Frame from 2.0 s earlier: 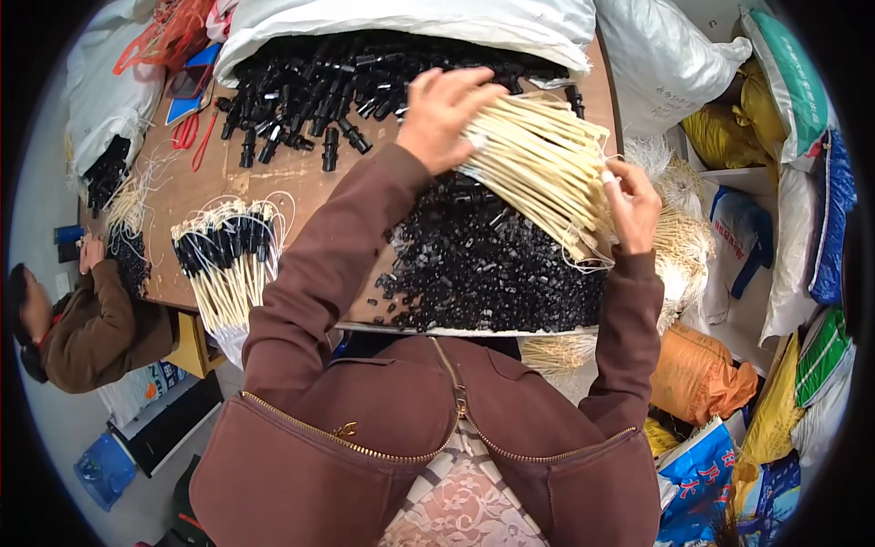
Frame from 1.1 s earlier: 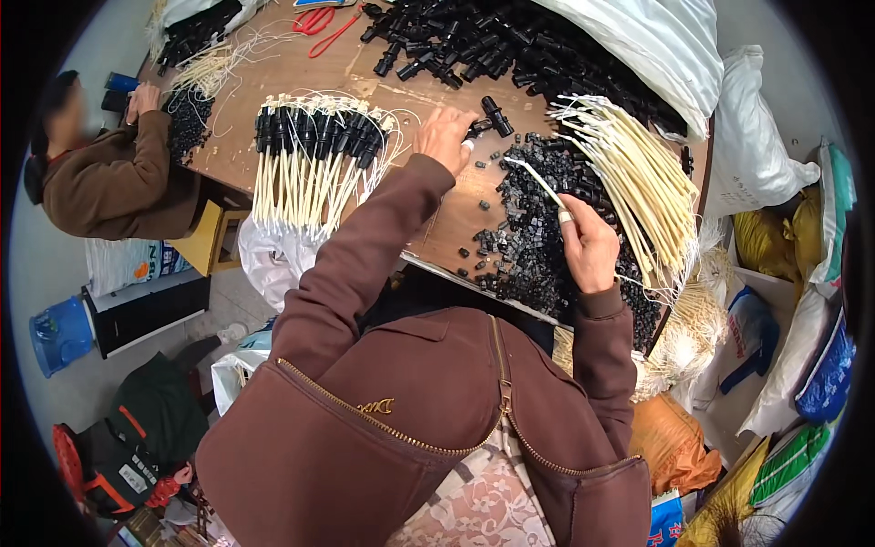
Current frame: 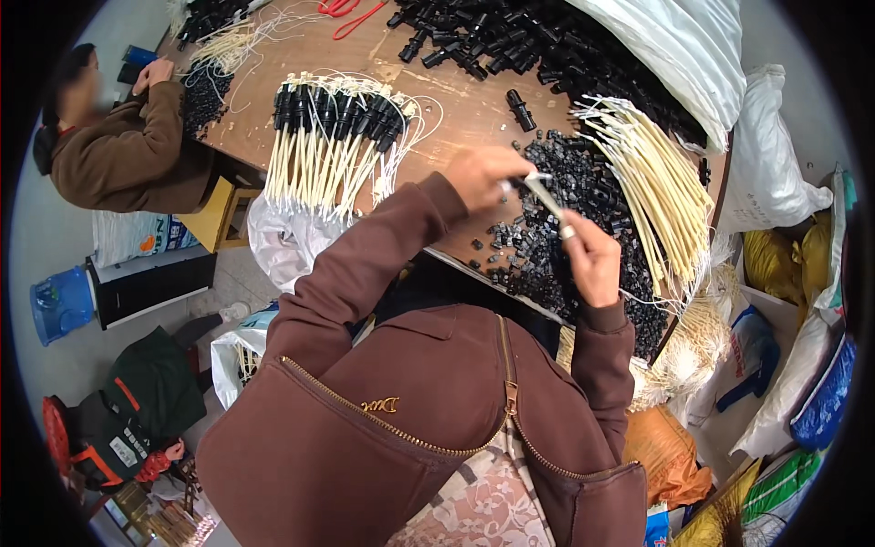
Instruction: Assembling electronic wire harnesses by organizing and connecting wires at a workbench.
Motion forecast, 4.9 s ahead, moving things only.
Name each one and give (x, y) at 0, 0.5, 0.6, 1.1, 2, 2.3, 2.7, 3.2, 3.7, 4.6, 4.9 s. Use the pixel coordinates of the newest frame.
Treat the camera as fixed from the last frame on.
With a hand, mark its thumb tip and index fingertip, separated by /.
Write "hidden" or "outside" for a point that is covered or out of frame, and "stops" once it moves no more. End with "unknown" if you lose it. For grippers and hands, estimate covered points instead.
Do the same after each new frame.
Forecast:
cream sleeved wire with white lead: (550, 204) (554, 213) (569, 220) (531, 189) (465, 199) (449, 193) (424, 220) (498, 218) (468, 182) (460, 184) (451, 190)
black plastic connector housing: (520, 182) (516, 188) (527, 196) (533, 195) (530, 210) (530, 216) (541, 221) (554, 227) (544, 203) stops
left hand: (501, 177)/(527, 162) (524, 183)/(535, 184) (526, 193)/(540, 193) (525, 212)/(538, 190) (511, 227)/(538, 215) (517, 221)/(540, 211) (530, 229)/(535, 233) (521, 136)/(540, 138) (552, 208)/(565, 202) (542, 203)/(562, 188) (529, 220)/(548, 205)
right hand: (574, 232)/(569, 213) (573, 238)/(567, 219) (582, 230)/(579, 210) (539, 238)/(540, 230) (546, 234)/(543, 222) (545, 235)/(543, 220) (538, 239)/(533, 232) (572, 224)/(566, 220) (564, 215)/(558, 211) (567, 222)/(565, 213) (571, 229)/(572, 215)

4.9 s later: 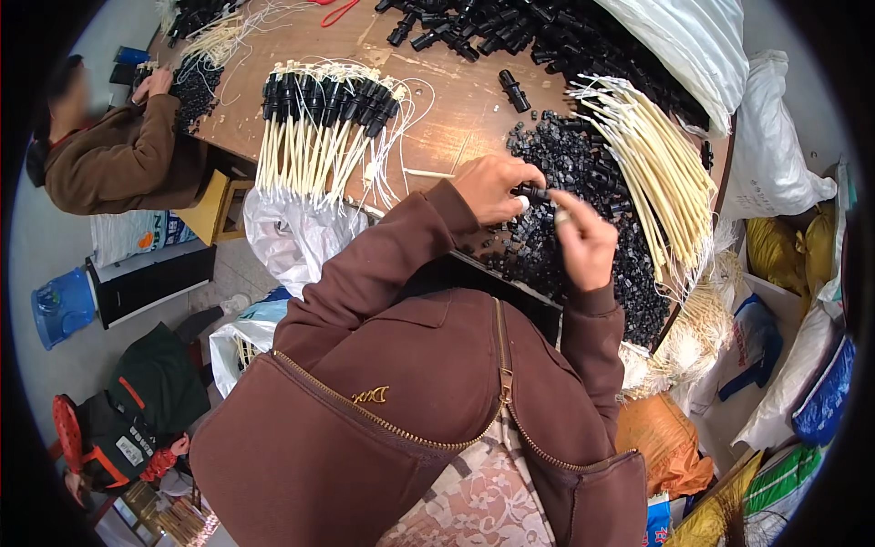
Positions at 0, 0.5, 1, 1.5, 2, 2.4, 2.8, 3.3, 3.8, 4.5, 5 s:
cream sleeved wire with white lead: (440, 175) (395, 177) (381, 149) (381, 149) hidden hidden hidden hidden hidden hidden hidden
cream sleeved wire with white lead: hidden hidden hidden (633, 180) (540, 182) (538, 212) (469, 147) (425, 187) (527, 194) (439, 189) (433, 190)
black plastic connector housing: (528, 190) (463, 212) hidden hidden hidden hidden hidden hidden hidden hidden hidden
black plastic connector housing: (514, 92) (514, 92) (514, 92) (518, 122) (504, 144) (509, 174) (464, 149) (506, 186) (519, 189) (518, 187) (508, 200)
left hand: (517, 205)/(538, 189) (434, 192)/(432, 192) (446, 103)/(453, 81) (504, 124)/(524, 110) (485, 147)/(510, 141) (506, 169)/(519, 164) (489, 184)/(495, 174) (487, 198)/(518, 185) (501, 213)/(529, 199) (498, 200)/(522, 185) (493, 212)/(520, 201)
right hand: (563, 214)/(563, 199) (481, 224)/(488, 203) (545, 220)/(550, 209) (650, 217)/(653, 208) (565, 228)/(563, 209) (575, 236)/(577, 218) (591, 250)/(596, 238) (541, 232)/(540, 217) (539, 233)/(538, 222) (552, 230)/(551, 221) (528, 228)/(529, 213)

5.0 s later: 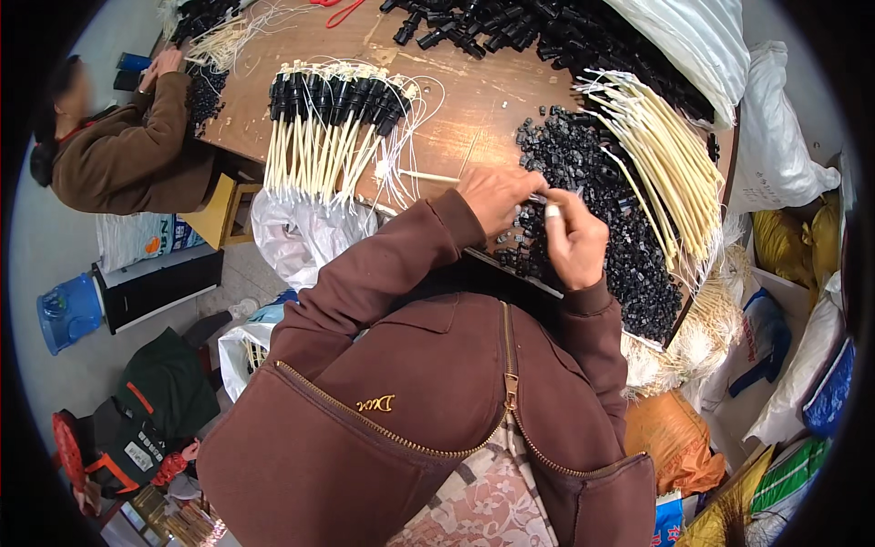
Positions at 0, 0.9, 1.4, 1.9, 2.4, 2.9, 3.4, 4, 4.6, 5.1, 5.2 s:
cream sleeved wire with white lead: (444, 179) (414, 194) (424, 188) (407, 224) (404, 223) (453, 224) (494, 226) (443, 211) (443, 192) (440, 184) (430, 186)
black plastic connector housing: (520, 193) (497, 223) (499, 222) (506, 228) (514, 236) (529, 230) (541, 226) (545, 211) (550, 193) (545, 190) (537, 193)
left hand: (506, 200)/(532, 187) (492, 223)/(517, 203) (498, 230)/(517, 213) (497, 235)/(501, 234) (505, 223)/(510, 223) (515, 222)/(525, 225) (515, 185)/(535, 169) (533, 214)/(553, 205) (527, 184)/(543, 171) (528, 206)/(550, 187) (523, 205)/(540, 190)
right hand: (543, 213)/(542, 198) (522, 234)/(518, 224) (518, 234)/(517, 222) (510, 246)/(504, 230) (529, 234)/(523, 223) (527, 236)/(521, 235) (558, 216)/(551, 216) (554, 215)/(552, 212) (574, 200)/(573, 189) (583, 217)/(579, 190) (575, 222)/(565, 193)

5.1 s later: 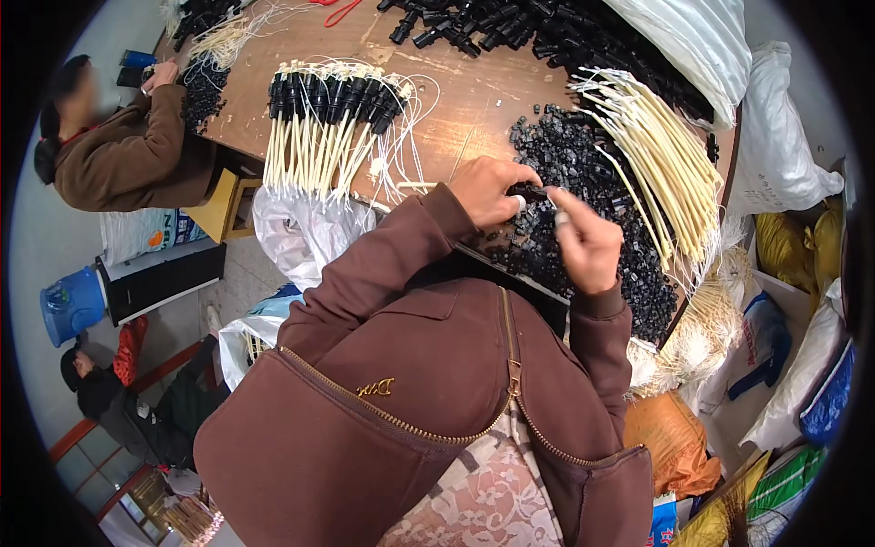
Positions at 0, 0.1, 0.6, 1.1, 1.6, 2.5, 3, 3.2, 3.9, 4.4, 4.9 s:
cream sleeved wire with white lead: (424, 185) (414, 186) (374, 189) (242, 150) hidden hidden hidden hidden hidden hidden hidden
cream sleeved wire with white lead: (634, 193) (634, 193) (634, 193) (627, 185) (620, 178) (550, 199) (514, 150) (519, 160) (441, 176) (431, 169) (479, 211)
black plastic connector housing: (526, 191) (519, 194) (477, 192) (290, 126) hidden hidden hidden hidden hidden hidden hidden
black plastic connector housing: hidden hidden hidden hidden (456, 33) (490, 162) (497, 156) (501, 167) (503, 202) (480, 185) (528, 218)
left hand: (510, 206)/(533, 188) (505, 206)/(523, 190) (461, 204)/(477, 193) (283, 132)/(280, 119) (449, 45)/(446, 27) (489, 157)/(511, 155) (492, 173)/(500, 162) (502, 191)/(516, 181) (481, 202)/(510, 190) (491, 195)/(503, 189) (472, 145)/(493, 138)
right hand: (563, 218)/(559, 191) (556, 223)/(544, 194) (494, 213)/(490, 182) (425, 182)/(427, 164) (628, 204)/(632, 195) (557, 212)/(550, 188) (528, 216)/(530, 209) (518, 219)/(517, 208) (521, 212)/(518, 200) (516, 210)/(514, 193) (545, 212)/(538, 207)

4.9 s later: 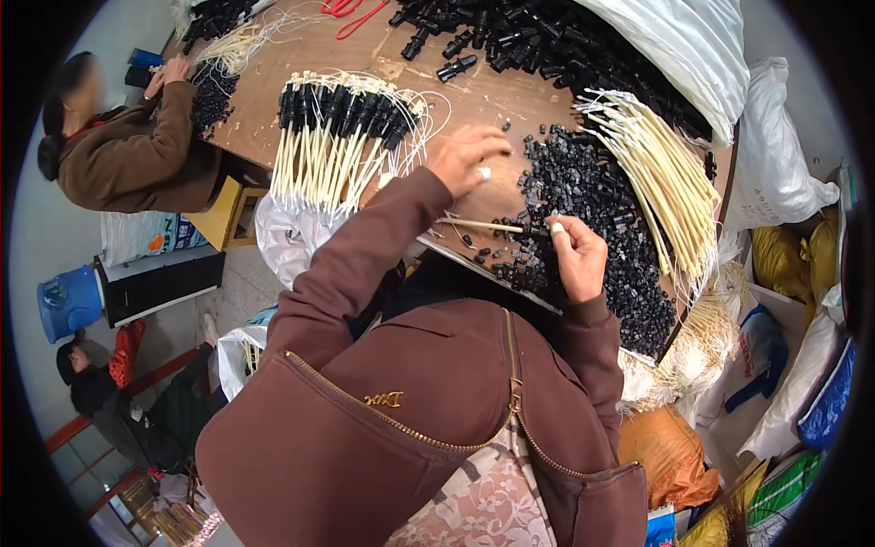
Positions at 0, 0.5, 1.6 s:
cream sleeved wire with white lead: (483, 224) (479, 214) (445, 197)
left hand: (485, 161)/(506, 155) (470, 143)/(486, 131) (522, 211)/(532, 203)
right hand: (553, 226)/(547, 221) (547, 216)/(541, 217) (535, 219)/(529, 215)

